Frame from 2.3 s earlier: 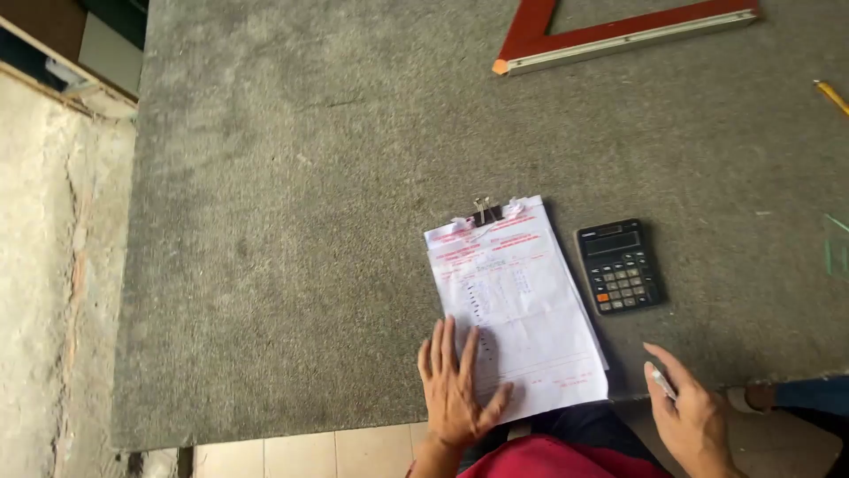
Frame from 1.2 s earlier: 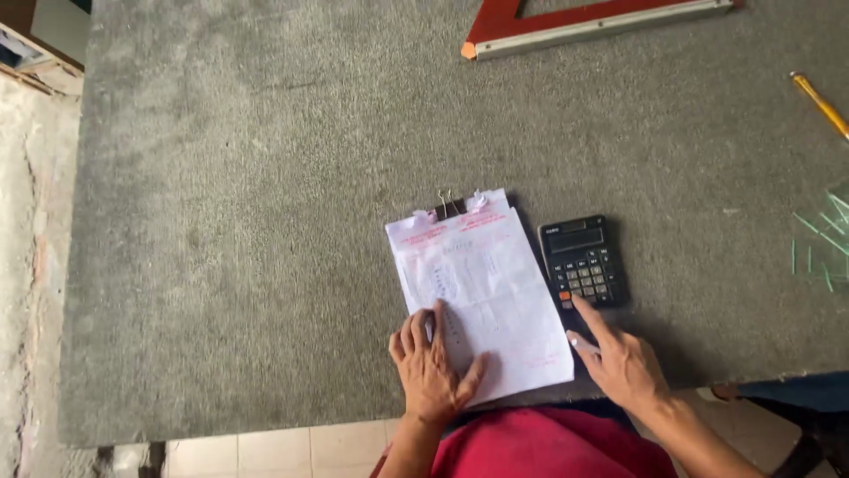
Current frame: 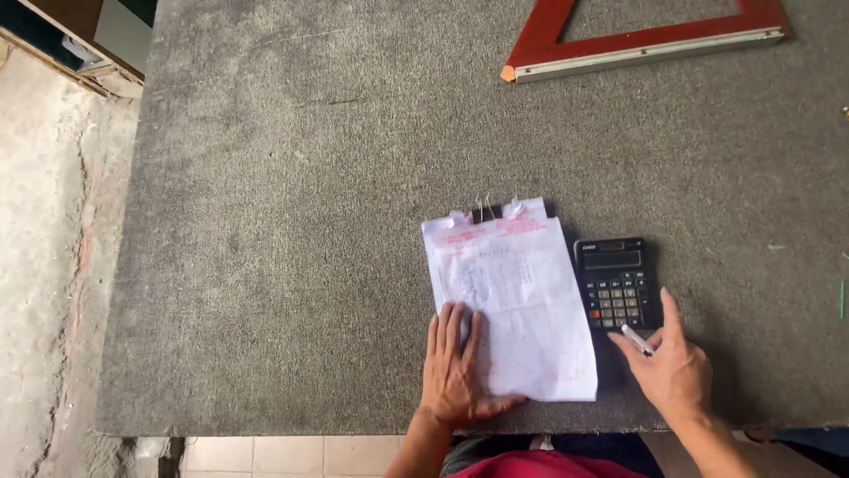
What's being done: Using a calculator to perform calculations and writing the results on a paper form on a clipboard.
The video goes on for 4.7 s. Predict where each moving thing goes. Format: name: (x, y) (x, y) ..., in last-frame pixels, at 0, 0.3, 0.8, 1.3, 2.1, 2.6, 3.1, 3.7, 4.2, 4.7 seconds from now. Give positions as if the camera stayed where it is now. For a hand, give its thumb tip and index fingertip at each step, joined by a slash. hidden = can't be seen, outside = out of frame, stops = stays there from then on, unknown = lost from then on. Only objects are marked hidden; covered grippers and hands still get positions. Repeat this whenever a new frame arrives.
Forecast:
clipboard with paper forms: (508, 303) (504, 262) (506, 232) stops
black calculator: (616, 284) (621, 237) (617, 225) stops
white pen: (639, 341) (642, 285) (652, 298) (639, 314) (597, 310) (607, 305) (613, 294) (617, 293) (644, 297) (641, 325)
left hand: (522, 400)/(477, 311) (515, 356)/(470, 268) (516, 341)/(485, 259) (509, 284)/(474, 242) (506, 285)/(468, 234) (506, 284)/(470, 234) (507, 284)/(470, 233) (505, 283)/(468, 234) (507, 281)/(475, 231) (505, 284)/(483, 236)
right hand: (614, 339)/(666, 292) (613, 285)/(670, 244) (634, 292)/(669, 260) (626, 301)/(637, 266) (587, 298)/(598, 260) (594, 295)/(620, 254) (601, 283)/(630, 244) (604, 282)/(629, 244) (630, 283)/(651, 254) (628, 312)/(653, 279)

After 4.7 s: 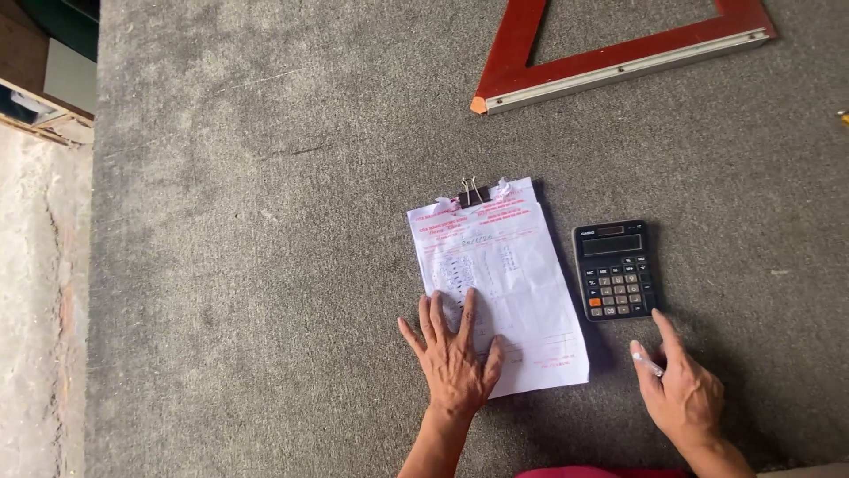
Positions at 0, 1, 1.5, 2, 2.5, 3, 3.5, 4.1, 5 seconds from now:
white pen: (650, 365) (610, 363) (627, 354) (638, 331) (627, 357) (651, 353) (574, 350) (539, 316) (536, 319)
left hand: (501, 340)/(471, 290) (496, 340)/(465, 290) (497, 341)/(466, 290) (498, 342)/(467, 291) (499, 342)/(468, 292) (499, 343)/(448, 291) (457, 337)/(405, 286) (464, 336)/(412, 284) (465, 335)/(413, 284)
right hand: (634, 351)/(657, 312) (597, 352)/(607, 306) (617, 342)/(633, 299) (626, 320)/(649, 279) (618, 349)/(622, 305) (636, 342)/(650, 311) (544, 321)/(540, 313) (518, 289)/(517, 285) (512, 290)/(515, 289)

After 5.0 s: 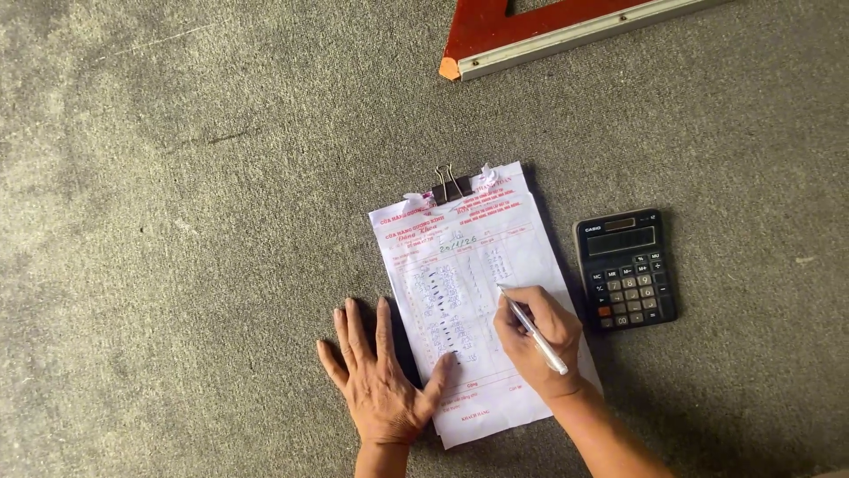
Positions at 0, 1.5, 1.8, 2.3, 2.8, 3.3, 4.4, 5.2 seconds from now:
white pen: (535, 333) (641, 375) (630, 368) (609, 360) (634, 330) (621, 372) (667, 334) (617, 354)
left hand: (451, 358)/(382, 301) (451, 358)/(383, 303) (452, 355)/(391, 299) (450, 356)/(387, 297) (450, 357)/(388, 298) (451, 357)/(390, 297) (455, 359)/(440, 310) (452, 360)/(437, 310)
right hand: (503, 299)/(507, 298) (616, 339)/(585, 349) (618, 362)/(624, 319) (592, 348)/(610, 297) (621, 322)/(644, 271) (602, 359)/(610, 312) (659, 328)/(663, 284) (607, 343)/(624, 291)

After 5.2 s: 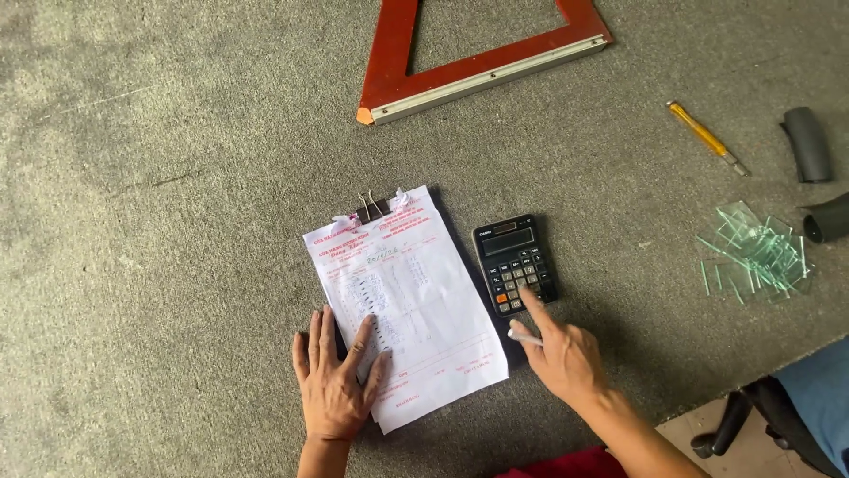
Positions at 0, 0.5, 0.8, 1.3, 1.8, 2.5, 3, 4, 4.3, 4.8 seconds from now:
white pen: (527, 339) (529, 319) (545, 314) (551, 313) (548, 318) (588, 353) (473, 327) (469, 329) stops
right hand: (519, 330)/(526, 286) (524, 315)/(528, 270) (536, 309)/(542, 269) (541, 309)/(550, 267) (540, 313)/(544, 272) (584, 326)/(547, 313) (437, 307)/(437, 308) (436, 310)/(435, 310) (436, 309)/(436, 309) (432, 305)/(435, 302)

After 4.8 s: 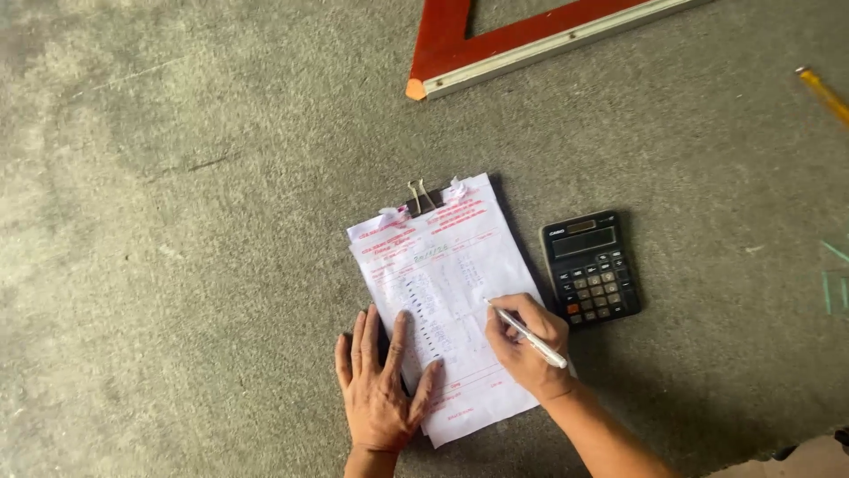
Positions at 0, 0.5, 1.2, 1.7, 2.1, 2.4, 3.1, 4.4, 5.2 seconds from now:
white pen: (529, 336) (517, 332) (524, 332) (525, 331) (617, 373) (609, 350) (578, 364) (621, 314) (594, 345)
left hand: (437, 366)/(403, 315) (440, 367)/(400, 313) (440, 366)/(386, 315) (439, 368)/(383, 316) (442, 372)/(379, 315) (451, 385)/(405, 332) (467, 385)/(419, 336) stops
right hand: (489, 311)/(493, 308) (482, 307)/(485, 306) (489, 303)/(492, 302) (496, 301)/(497, 303) (593, 344)/(576, 339) (606, 346)/(594, 311) (564, 355)/(572, 304) (610, 311)/(623, 267) (588, 339)/(588, 290)

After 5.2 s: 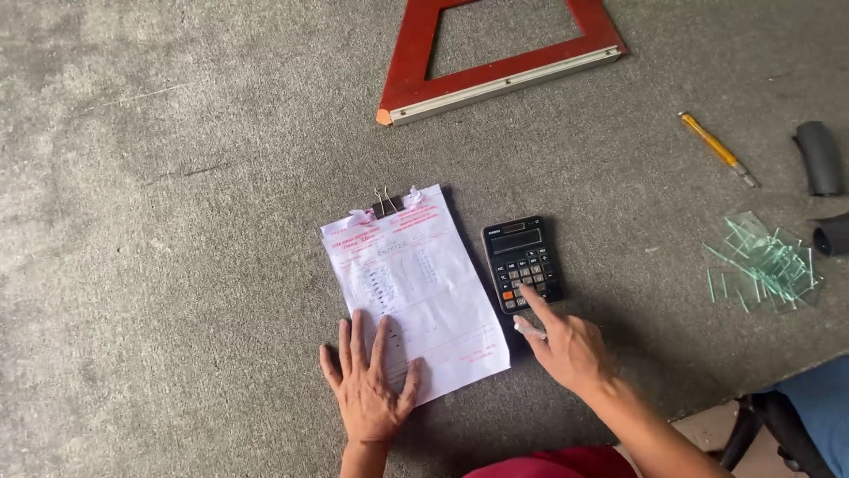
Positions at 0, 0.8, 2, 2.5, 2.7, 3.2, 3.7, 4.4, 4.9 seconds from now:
white pen: (531, 331) (553, 311) (556, 330) (553, 364) (515, 362) (477, 323) (471, 328) (472, 330) (472, 323)
right hand: (526, 326)/(525, 284) (544, 305)/(550, 267) (547, 319)/(553, 283) (541, 343)/(517, 336) (481, 340)/(481, 334) (446, 304)/(448, 299) (442, 305)/(444, 301) (443, 306)/(445, 304) (446, 299)/(447, 297)

